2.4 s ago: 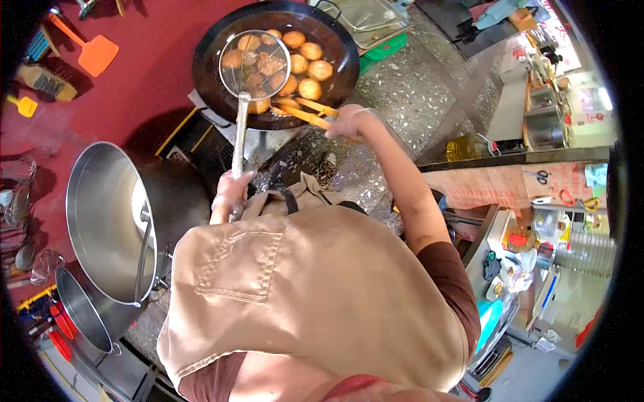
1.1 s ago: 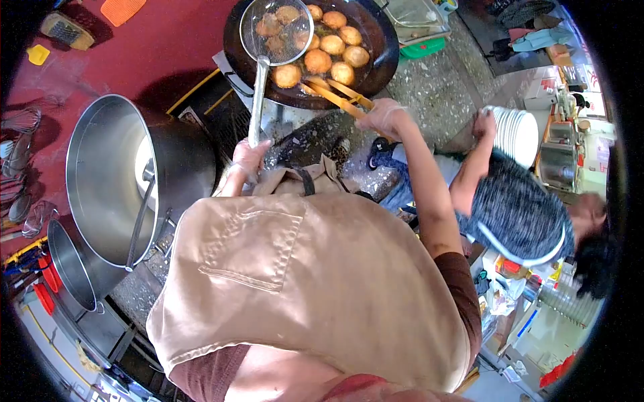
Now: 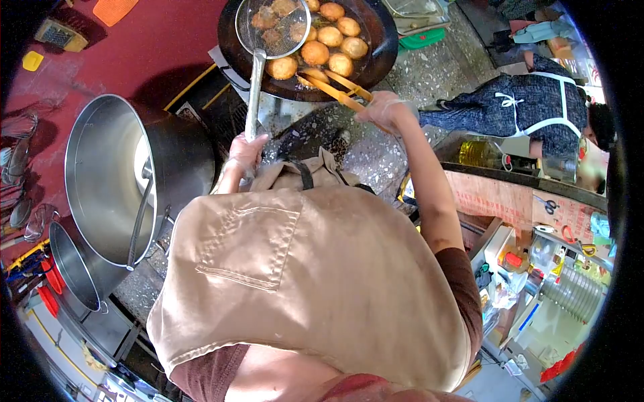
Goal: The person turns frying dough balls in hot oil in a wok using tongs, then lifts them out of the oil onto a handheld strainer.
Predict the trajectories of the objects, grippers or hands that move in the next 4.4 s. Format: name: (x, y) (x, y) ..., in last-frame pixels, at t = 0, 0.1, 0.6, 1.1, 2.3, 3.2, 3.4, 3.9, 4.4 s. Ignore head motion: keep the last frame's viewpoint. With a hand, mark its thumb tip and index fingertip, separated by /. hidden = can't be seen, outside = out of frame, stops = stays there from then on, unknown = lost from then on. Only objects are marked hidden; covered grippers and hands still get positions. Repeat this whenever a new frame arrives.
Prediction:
wooden tongs: (342, 91) (342, 91) (341, 91) (338, 91) (324, 94) (336, 88) (337, 88) (384, 65) (394, 56)
wire mesh strainer: (263, 49) (262, 49) (262, 49) (262, 50) (268, 59) (274, 63) stops
fried dough ball: (314, 76) (313, 76) (313, 76) (312, 77) (295, 78) (302, 76) stops
left hand: (268, 135)/(261, 141) (268, 136)/(260, 142) (268, 137)/(262, 142) (268, 136)/(262, 142) (264, 146)/(254, 153) (269, 143)/(257, 156) (271, 144)/(259, 156) (274, 146)/(263, 158) (275, 143)/(266, 161)
right hand: (358, 121)/(374, 112) (358, 122)/(374, 112) (355, 126)/(371, 116) (348, 122)/(366, 116) (335, 124)/(346, 118) (354, 113)/(363, 106) (359, 113)/(366, 108) (390, 94)/(394, 80) (394, 85)/(396, 74)

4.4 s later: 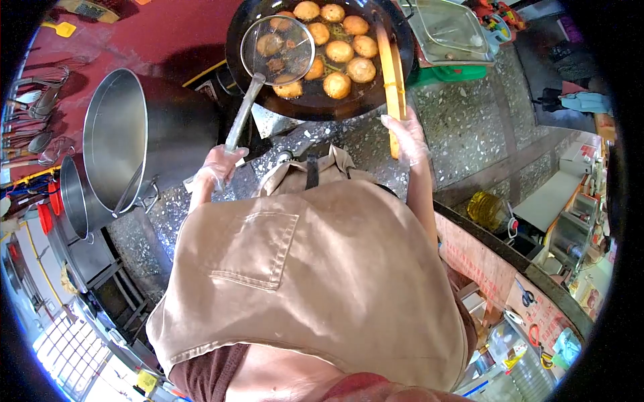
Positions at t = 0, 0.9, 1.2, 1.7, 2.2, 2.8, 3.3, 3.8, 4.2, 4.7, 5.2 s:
wooden tongs: (393, 86) (399, 88) (389, 92) (379, 97) (372, 113) (364, 104) (354, 110) (367, 82) (360, 73) (386, 69) (396, 78)
fried dough ball: (337, 85) (337, 85) (337, 85) (337, 85) (337, 85) (327, 83) (316, 89) stops
right hand: (383, 118)/(393, 106) (390, 114)/(392, 113) (380, 120)/(387, 115) (375, 126)/(385, 118) (386, 142)/(401, 136) (379, 131)/(392, 107) (372, 139)/(387, 112) (387, 101)/(400, 74) (375, 99)/(393, 82) (392, 96)/(421, 75) (404, 100)/(428, 77)

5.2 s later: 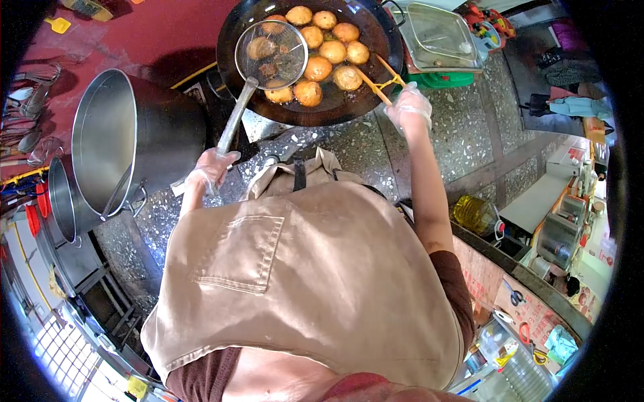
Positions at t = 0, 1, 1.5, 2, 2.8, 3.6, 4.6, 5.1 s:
wooden tongs: (385, 84) (376, 80) (383, 77) (396, 82) (387, 96) (369, 96) (369, 99) (375, 110)
right hand: (393, 106)/(417, 84) (390, 97)/(407, 73) (387, 101)/(407, 95) (393, 108)/(407, 104) (386, 108)/(382, 112) (361, 121)/(362, 120) (361, 120)/(359, 121) (373, 132)/(381, 126)

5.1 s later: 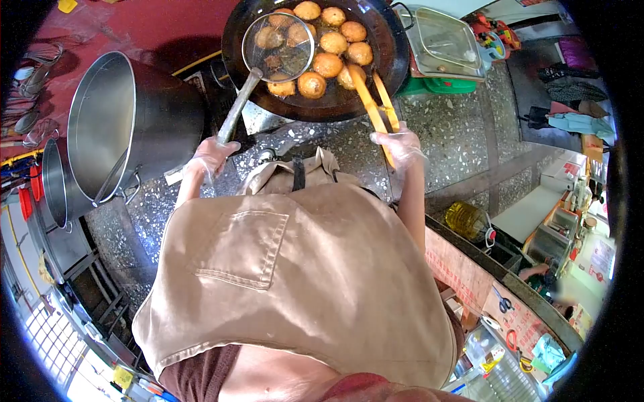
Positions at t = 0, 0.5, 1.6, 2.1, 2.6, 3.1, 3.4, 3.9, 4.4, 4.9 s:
wooden tongs: (377, 111) (373, 107) (395, 95) (375, 97) stops
right hand: (373, 132)/(382, 127) (392, 121)/(405, 95) (394, 128)/(413, 115) (384, 123)/(407, 96) (388, 119)/(403, 92) (386, 114)/(402, 84) (386, 113)/(401, 84) (389, 113)/(402, 87) (391, 111)/(402, 87) (392, 108)/(402, 87)

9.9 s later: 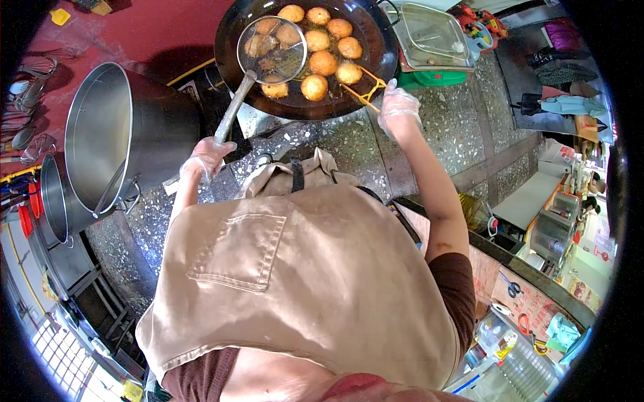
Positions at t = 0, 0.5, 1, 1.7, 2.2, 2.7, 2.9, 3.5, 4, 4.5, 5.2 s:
wooden tongs: (370, 92) (374, 93) (369, 99) (386, 88) (355, 114) (349, 108) (343, 115) (368, 103) (364, 101) (364, 100) (360, 98)
right hand: (388, 107)/(397, 81) (373, 115)/(387, 114) (378, 122)/(401, 92) (385, 113)/(398, 119) (364, 143)/(377, 136) (368, 129)/(376, 104) (370, 139)/(377, 105) (370, 125)/(367, 128) (371, 123)/(356, 123) (375, 124)/(349, 120) (366, 122)/(350, 120)

